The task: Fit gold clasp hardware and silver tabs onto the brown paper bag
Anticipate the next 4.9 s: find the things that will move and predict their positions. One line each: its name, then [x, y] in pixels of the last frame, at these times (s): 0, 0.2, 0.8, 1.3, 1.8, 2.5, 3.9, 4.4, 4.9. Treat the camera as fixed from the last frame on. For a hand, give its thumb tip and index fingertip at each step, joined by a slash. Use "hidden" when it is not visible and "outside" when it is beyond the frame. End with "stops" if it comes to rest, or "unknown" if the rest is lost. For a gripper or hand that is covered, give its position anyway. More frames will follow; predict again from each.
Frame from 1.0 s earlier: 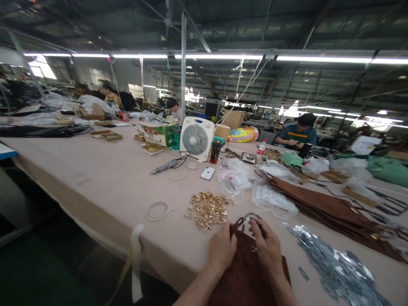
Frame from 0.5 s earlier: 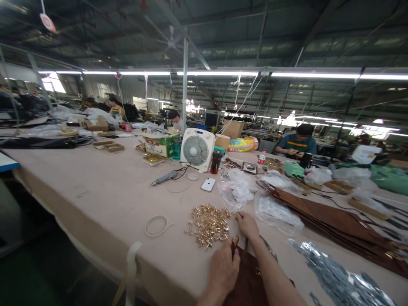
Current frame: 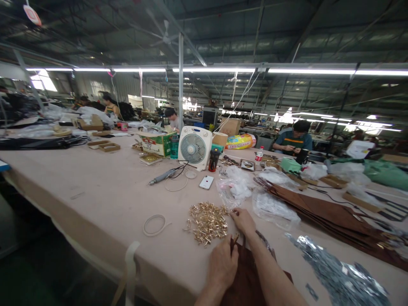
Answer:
brown bag with loop handle and beige lining: [247, 281] [248, 280] outside outside outside outside [251, 286] [254, 291] hidden
gold clasp fitting: [231, 212] [230, 213] [250, 241] [244, 249] [244, 250] [236, 249] [234, 254] [236, 255] hidden
left hand: [234, 247]/[234, 238] [233, 246]/[233, 237] [234, 240]/[234, 232] [234, 239]/[234, 233] [234, 239]/[234, 234] [232, 241]/[235, 236] [239, 243]/[237, 237] [240, 253]/[238, 245] unknown
right hand: [232, 212]/[231, 213] [232, 213]/[232, 212] [252, 242]/[251, 237] [244, 252]/[244, 246] [243, 253]/[243, 246] [237, 252]/[236, 249] [180, 249]/[182, 233] [182, 245]/[175, 232] [215, 210]/[210, 201]

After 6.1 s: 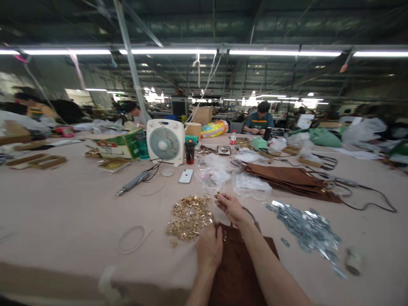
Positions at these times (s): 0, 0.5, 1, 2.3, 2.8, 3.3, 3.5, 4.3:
brown bag with loop handle and beige lining: [241, 272] [249, 284] [257, 286] [253, 286] [259, 297] [258, 303] [257, 303] [257, 300]
gold clasp fitting: [225, 237] [228, 233] hidden [227, 233] [225, 245] stops
gold clasp fitting: [218, 196] [276, 224] [272, 238] [273, 238] [273, 245] [270, 248] [270, 247] [265, 244]
left hand: [218, 227]/[220, 226] [221, 225]/[210, 211] [256, 233]/[266, 229] [275, 236]/[270, 231] [274, 265]/[253, 236] [273, 263]/[252, 237] stops
right hand: [218, 195]/[218, 198] [278, 226]/[277, 220] [278, 243]/[273, 235] [274, 241]/[273, 241] [273, 246]/[274, 246] [272, 249]/[272, 249] [270, 249]/[271, 248] [266, 246]/[264, 242]

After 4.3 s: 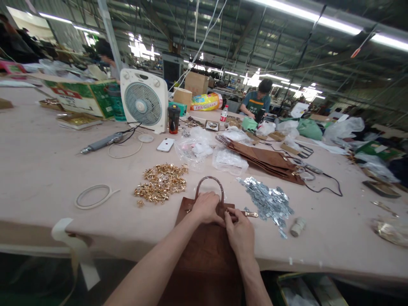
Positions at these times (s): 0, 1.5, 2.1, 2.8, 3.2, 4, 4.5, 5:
brown bag with loop handle and beige lining: [208, 253] hidden [237, 212] [218, 229] [208, 226] [216, 238] [219, 235] [218, 227]

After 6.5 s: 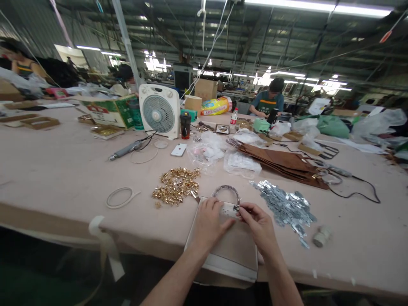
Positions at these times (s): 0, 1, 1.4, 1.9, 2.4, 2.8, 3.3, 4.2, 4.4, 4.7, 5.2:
brown bag with loop handle and beige lining: [224, 241] [220, 240] [221, 240] [223, 239] [230, 235] [232, 230] [233, 230] [224, 235] [222, 236] stops
silver metal tab: [237, 208] [224, 212] [222, 211] [225, 211] [231, 209] [231, 209] [231, 209] hidden hidden hidden hidden
silver metal tab: hidden hidden hidden hidden hidden hidden [311, 237] [316, 237] [323, 237] [273, 207] [251, 211]
left hand: [232, 220]/[225, 205] [226, 217]/[223, 204] [224, 217]/[225, 205] [219, 211]/[224, 209] [225, 209]/[227, 206] [225, 209]/[226, 203] [225, 209]/[226, 203] [240, 227]/[244, 214] [250, 230]/[248, 216] [254, 225]/[251, 216] [252, 220]/[250, 217]
right hand: [242, 209]/[241, 206] [227, 209]/[228, 211] [228, 209]/[225, 208] [229, 210]/[225, 208] [254, 210]/[250, 203] [329, 241]/[322, 236] [315, 240]/[313, 241] [319, 242]/[317, 239] [320, 238]/[320, 238] [275, 212]/[273, 207] [255, 210]/[251, 208]

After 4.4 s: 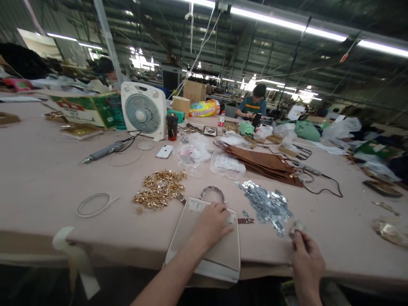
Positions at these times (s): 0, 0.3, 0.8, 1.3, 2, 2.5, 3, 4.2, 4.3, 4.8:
brown bag with loop handle and beige lining: [205, 238] [206, 236] [203, 236] [206, 236] [204, 236] [208, 234] [211, 227] [209, 231] [208, 231] [207, 243]
silver metal tab: [296, 231] [254, 205] [233, 211] [236, 215] [230, 216] [232, 215] [235, 216] [234, 216] [234, 216] [231, 219]
silver metal tab: hidden hidden hidden hidden hidden hidden hidden [286, 216] [290, 215] [297, 225]
left hand: [233, 229]/[231, 216] [236, 224]/[234, 215] [234, 220]/[233, 217] [236, 225]/[234, 213] [233, 223]/[233, 213] [233, 221]/[236, 213] [237, 220]/[237, 212] [236, 221]/[236, 213] [235, 220]/[236, 214] [236, 230]/[233, 217]
right hand: [294, 232]/[294, 232] [255, 210]/[254, 206] [237, 210]/[234, 208] [239, 213]/[237, 211] [232, 214]/[230, 213] [236, 213]/[236, 211] [295, 220]/[294, 216] [291, 216]/[288, 216] [294, 217]/[290, 214] [294, 228]/[297, 220]

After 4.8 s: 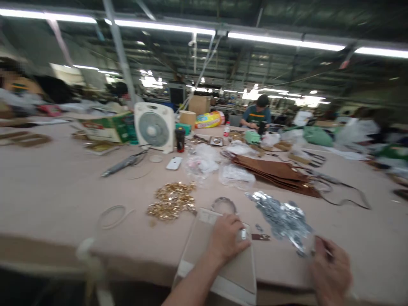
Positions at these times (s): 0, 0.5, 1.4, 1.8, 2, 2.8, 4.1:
brown bag with loop handle and beige lining: [220, 259] [222, 261] [219, 260] [218, 260] [216, 260] [209, 262] [215, 252]
silver metal tab: [315, 240] [257, 234] [256, 235] [260, 235] [261, 236] [198, 221] [202, 221]
left hand: [249, 245]/[245, 231] [236, 247]/[236, 230] [205, 228]/[203, 223] [204, 226]/[202, 224] [203, 226]/[201, 225] [206, 233]/[201, 221] [208, 227]/[206, 217]
right hand: [313, 243]/[315, 234] [259, 246]/[256, 238] [259, 241]/[256, 235] [262, 239]/[261, 235] [261, 237]/[261, 234] [199, 218]/[200, 218] [272, 224]/[272, 217]

